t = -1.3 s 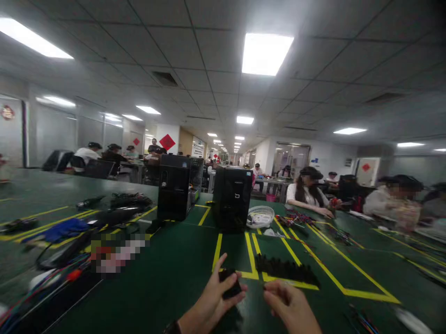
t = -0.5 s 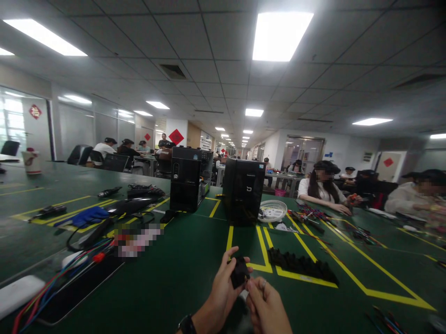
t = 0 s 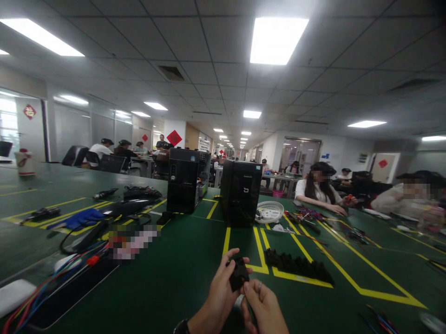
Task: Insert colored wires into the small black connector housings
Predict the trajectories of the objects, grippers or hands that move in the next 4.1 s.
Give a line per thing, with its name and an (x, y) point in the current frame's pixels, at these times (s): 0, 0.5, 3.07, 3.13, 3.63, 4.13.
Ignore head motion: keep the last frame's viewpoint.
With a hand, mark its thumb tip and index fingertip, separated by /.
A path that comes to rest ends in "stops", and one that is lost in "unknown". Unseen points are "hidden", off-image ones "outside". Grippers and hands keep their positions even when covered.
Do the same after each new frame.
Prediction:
green wire: (248, 302) (250, 311) (241, 290) (239, 292) (239, 291) hidden
left hand: (236, 258)/(236, 251) (237, 259)/(233, 250) (234, 248)/(240, 248) (233, 249)/(239, 249) (233, 255)/(236, 251) (235, 254)/(239, 253)
right hand: (245, 280)/(243, 295) (245, 282)/(241, 295) (238, 281)/(238, 305) stops

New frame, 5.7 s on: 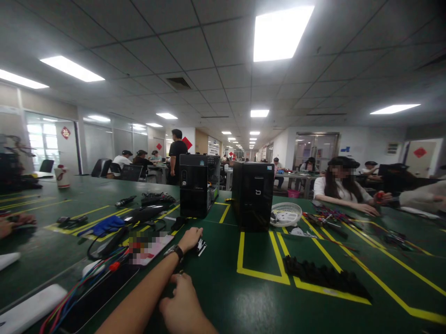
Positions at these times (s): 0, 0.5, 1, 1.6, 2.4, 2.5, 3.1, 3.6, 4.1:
black connector housing: hidden hidden hidden (291, 270) (250, 277) (248, 277) (258, 281) (258, 282) (261, 285)
blue wire: hidden hidden hidden outside (263, 295) (262, 303) (264, 304) (265, 303) (266, 308)
left hand: (205, 233)/(204, 231) (196, 256)/(203, 239) (214, 253)/(219, 232) (299, 284)/(295, 263) (265, 296)/(247, 260) (261, 296)/(244, 260) (255, 297)/(254, 264) (263, 288)/(257, 265) (270, 292)/(253, 260)

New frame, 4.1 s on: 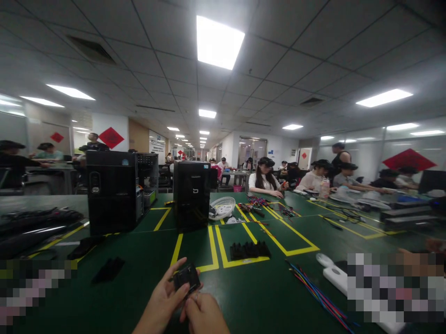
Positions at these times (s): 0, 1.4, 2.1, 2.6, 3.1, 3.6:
black connector housing: (186, 279) (191, 268) (193, 271) (188, 275) stops
blue wire: (191, 299) (195, 287) (198, 289) (193, 293) stops
left hand: (190, 283)/(183, 258) (190, 254)/(196, 255) (193, 254)/(200, 256) (189, 253)/(197, 256) (190, 257)/(195, 258) (188, 252)/(196, 255)
right hand: (188, 301)/(182, 321) (191, 281)/(191, 303) (194, 284)/(195, 306) (193, 284)/(194, 307) (187, 286)/(192, 307) (191, 285)/(192, 307)

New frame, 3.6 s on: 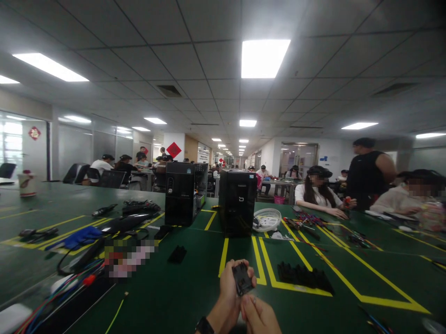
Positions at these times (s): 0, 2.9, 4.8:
black connector housing: (242, 279) (181, 256) (181, 256)
blue wire: (245, 300) hidden (106, 327)
black connector housing: hidden (288, 272) (246, 288)
left hand: (239, 258)/(246, 264) (223, 262)/(227, 248) (242, 276)/(243, 274)
right hand: (244, 292)/(245, 315) (286, 313)/(274, 307) (307, 277)/(308, 286)

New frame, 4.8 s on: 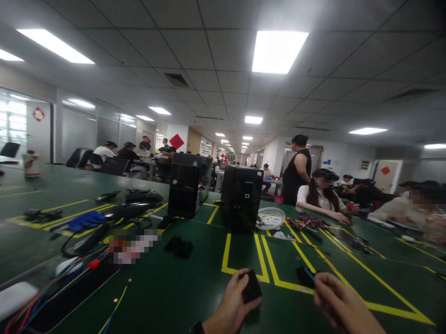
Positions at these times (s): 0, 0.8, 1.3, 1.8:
blue wire: (311, 276) (254, 303) stops
right hand: (316, 280)/(315, 289) (252, 304)/(250, 306) (251, 303)/(249, 313) (249, 305)/(245, 315)

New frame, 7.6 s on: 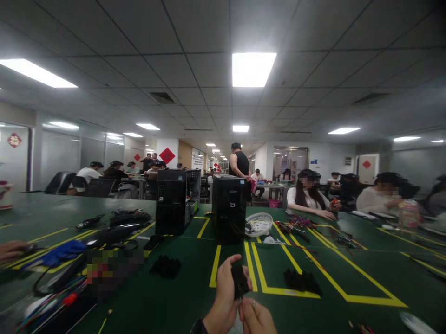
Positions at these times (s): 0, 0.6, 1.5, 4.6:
black connector housing: (240, 279) (241, 273) (239, 264) (186, 268)
blue wire: (242, 302) (242, 296) (240, 286) outside
left hand: (233, 255)/(238, 255) (234, 254)/(239, 252) (233, 249)/(237, 246) (181, 275)/(193, 270)
right hand: (243, 294)/(245, 317) (242, 290)/(240, 313) (235, 288)/(236, 309) outside

